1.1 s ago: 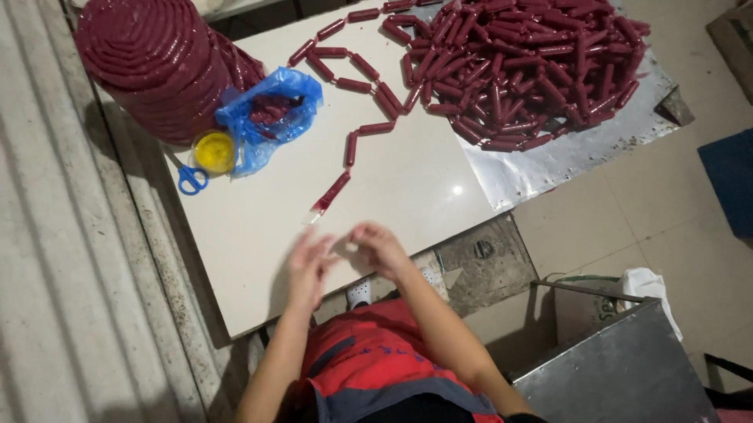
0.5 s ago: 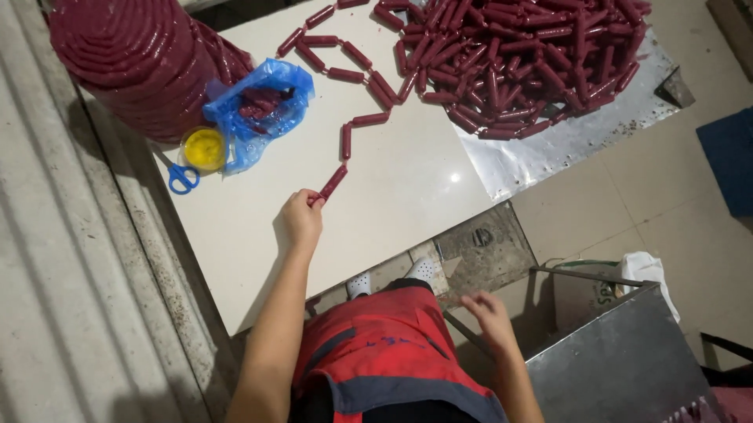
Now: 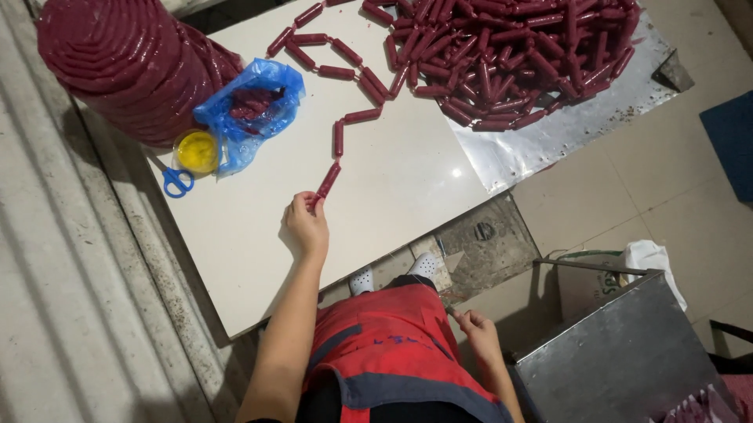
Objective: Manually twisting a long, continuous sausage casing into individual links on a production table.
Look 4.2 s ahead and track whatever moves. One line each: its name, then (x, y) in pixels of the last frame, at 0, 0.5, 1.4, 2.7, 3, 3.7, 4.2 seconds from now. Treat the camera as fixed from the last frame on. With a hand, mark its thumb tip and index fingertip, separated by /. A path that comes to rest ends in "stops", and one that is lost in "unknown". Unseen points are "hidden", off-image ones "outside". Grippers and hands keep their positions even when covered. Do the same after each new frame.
chain of red sausage links: (328, 181) (331, 179) (326, 178) (312, 167) (291, 123) (295, 102) (291, 106)
left hand: (319, 201)/(313, 198) (324, 204)/(324, 206) (325, 200)/(318, 197) (258, 125)/(248, 106) (238, 93)/(229, 85) (261, 105)/(268, 94) (257, 99)/(265, 94)
right hand: (454, 311)/(473, 330) (460, 335)/(475, 358) (486, 341)/(501, 366) (332, 167)/(326, 163) (310, 135)/(307, 127) (289, 103)/(294, 102) (296, 114)/(303, 116)

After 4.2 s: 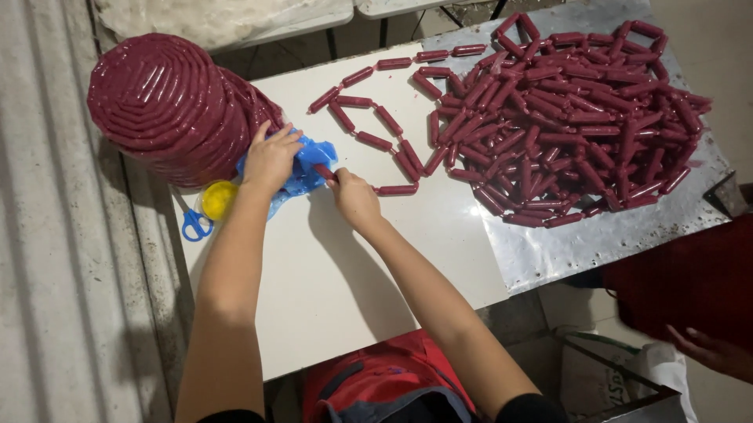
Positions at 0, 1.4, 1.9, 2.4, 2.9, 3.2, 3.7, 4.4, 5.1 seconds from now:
chain of red sausage links: (326, 174) (335, 222) stops
left hand: (294, 150)/(302, 145) (319, 225)/(311, 202) (321, 225)/(319, 203) (326, 226)/(319, 207) (319, 229)/(314, 203) (327, 226)/(316, 204) (316, 227)/(308, 204) stops
right hand: (329, 182)/(336, 181) (447, 228)/(455, 213) (434, 229)/(441, 212) (430, 229)/(431, 223) (433, 231)/(442, 212) (434, 229)/(437, 218) (430, 229)/(434, 219) stops

